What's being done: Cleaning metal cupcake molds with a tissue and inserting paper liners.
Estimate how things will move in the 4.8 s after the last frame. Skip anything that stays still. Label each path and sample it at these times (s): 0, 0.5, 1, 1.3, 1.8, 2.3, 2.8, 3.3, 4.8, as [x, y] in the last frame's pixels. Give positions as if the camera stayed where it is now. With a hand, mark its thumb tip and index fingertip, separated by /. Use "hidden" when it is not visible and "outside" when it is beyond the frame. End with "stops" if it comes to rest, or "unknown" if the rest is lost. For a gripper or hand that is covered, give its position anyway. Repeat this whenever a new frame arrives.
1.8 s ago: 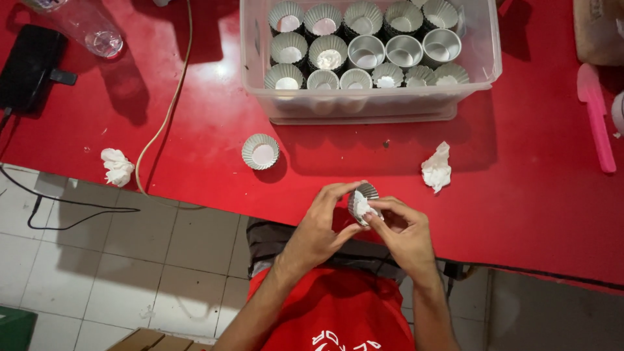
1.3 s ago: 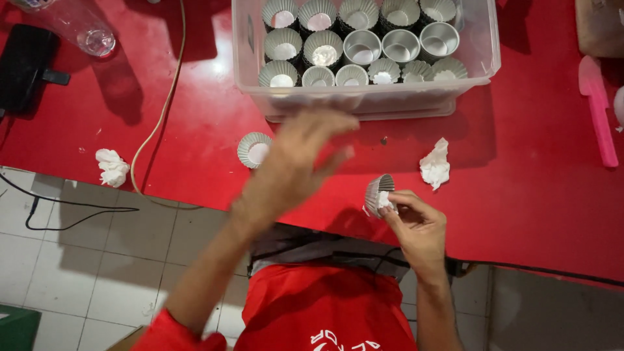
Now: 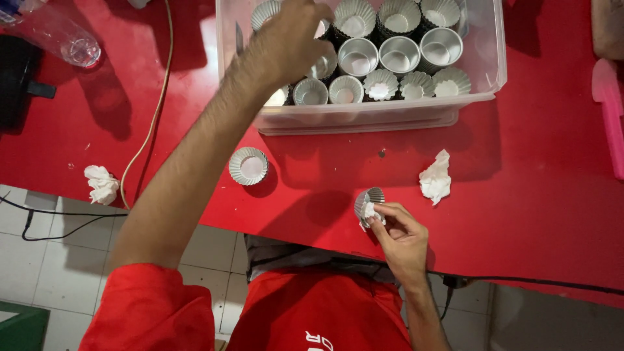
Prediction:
left hand: [319, 50]/[328, 21] [323, 35]/[326, 9] [286, 41]/[286, 6] [268, 65]/[274, 33] [284, 66]/[271, 53] [281, 27]/[282, 3] [286, 34]/[280, 27] [345, 40]/[371, 13] [432, 33]/[438, 10]

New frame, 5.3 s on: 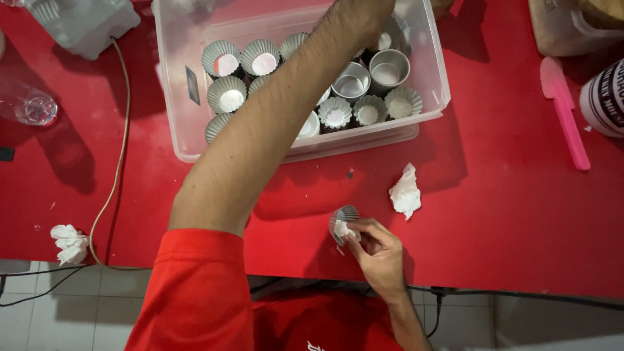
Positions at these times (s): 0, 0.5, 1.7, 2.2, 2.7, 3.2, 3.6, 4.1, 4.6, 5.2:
fluted metal cupcake mold: [343, 224] [344, 224] [344, 220] [346, 219] [344, 218] [346, 217] [346, 216] [347, 214] [349, 229] [328, 256]
crumpled white tissue: [344, 230] [345, 230] [345, 228] [349, 227] [347, 225] [347, 224] [347, 222] [349, 220] [367, 226] [344, 267]
right hand: [343, 240]/[343, 228] [345, 241]/[345, 227] [344, 238]/[343, 224] [347, 238]/[347, 224] [345, 237]/[345, 222] [346, 237]/[345, 221] [346, 235]/[346, 220] [346, 234]/[346, 217] [361, 245]/[365, 226] [340, 279]/[334, 269]

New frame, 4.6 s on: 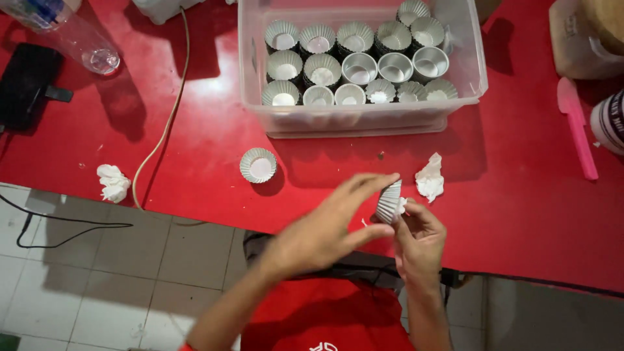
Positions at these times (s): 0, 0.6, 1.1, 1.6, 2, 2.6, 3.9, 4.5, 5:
fluted metal cupcake mold: [389, 202] [366, 225] [353, 199] stops
crumpled white tissue: [402, 206] [377, 242] [404, 210] [403, 205] [405, 207] [401, 210] [394, 206] stops
stack of fluted metal molds: [412, 13] [412, 13] [412, 13] [412, 13] [412, 13] [421, 27] [366, 93] [362, 186] [372, 200]
fluted metal cupcake mold: hidden hidden hidden hidden hidden hidden [367, 89] [362, 183] [379, 197]
left hand: [387, 232]/[393, 176] [366, 258]/[365, 210] [361, 226]/[343, 187] [374, 210]/[369, 154] [407, 23]/[400, 13] [403, 16]/[388, 19] [345, 98]/[354, 78] [336, 192]/[346, 170] [369, 232]/[359, 176]
right hand: [395, 220]/[401, 204] [374, 248]/[371, 237] [398, 216]/[401, 200] [399, 213]/[402, 198] [401, 221]/[400, 199] [397, 225]/[397, 204] [438, 208]/[466, 175] [356, 213]/[377, 162] [383, 222]/[383, 177]

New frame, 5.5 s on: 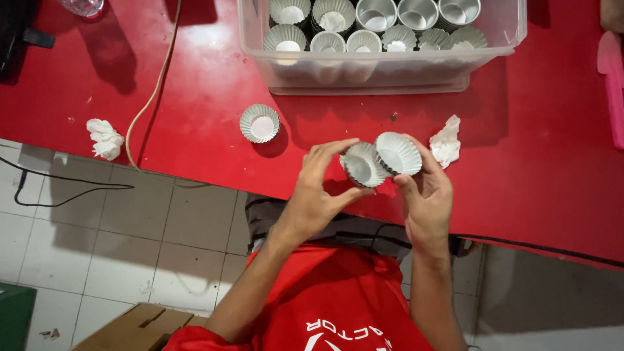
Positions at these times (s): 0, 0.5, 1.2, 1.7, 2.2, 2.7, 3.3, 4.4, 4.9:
fluted metal cupcake mold: [365, 159] [365, 159] [365, 159] [365, 159] [365, 159] [391, 133] [392, 129] [350, 140] [351, 141]
stack of fluted metal molds: [364, 165] [320, 155] [333, 148] [323, 148] [320, 137] [322, 138] [348, 141] stops
fluted metal cupcake mold: [398, 154] [365, 156] [364, 154] [377, 146] [391, 129] [391, 129] [392, 131] [350, 142] [350, 143]
left hand: [372, 192]/[358, 138] [336, 180]/[309, 134] [348, 171]/[326, 129] [337, 171]/[313, 129] [336, 162]/[310, 119] [337, 162]/[312, 119] [357, 165]/[343, 123] [348, 171]/[343, 121] [346, 166]/[343, 120]
right hand: [391, 179]/[405, 137] [352, 177]/[376, 138] [356, 176]/[374, 142] [371, 165]/[393, 137] [389, 157]/[413, 125] [388, 157]/[389, 151] [380, 150]/[383, 141] [354, 161]/[347, 156] [352, 161]/[349, 146]

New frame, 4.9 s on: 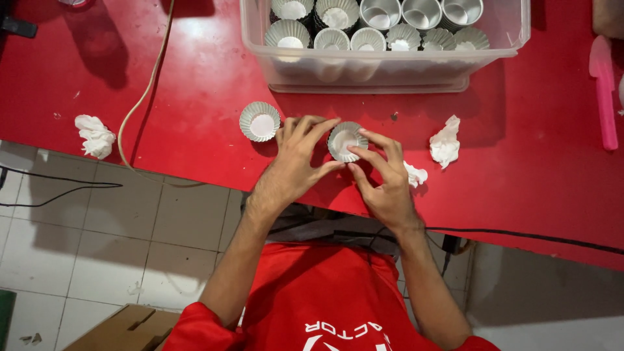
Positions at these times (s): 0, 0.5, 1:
right hand: [349, 163]/[346, 147] [348, 163]/[357, 129] [347, 164]/[357, 127]

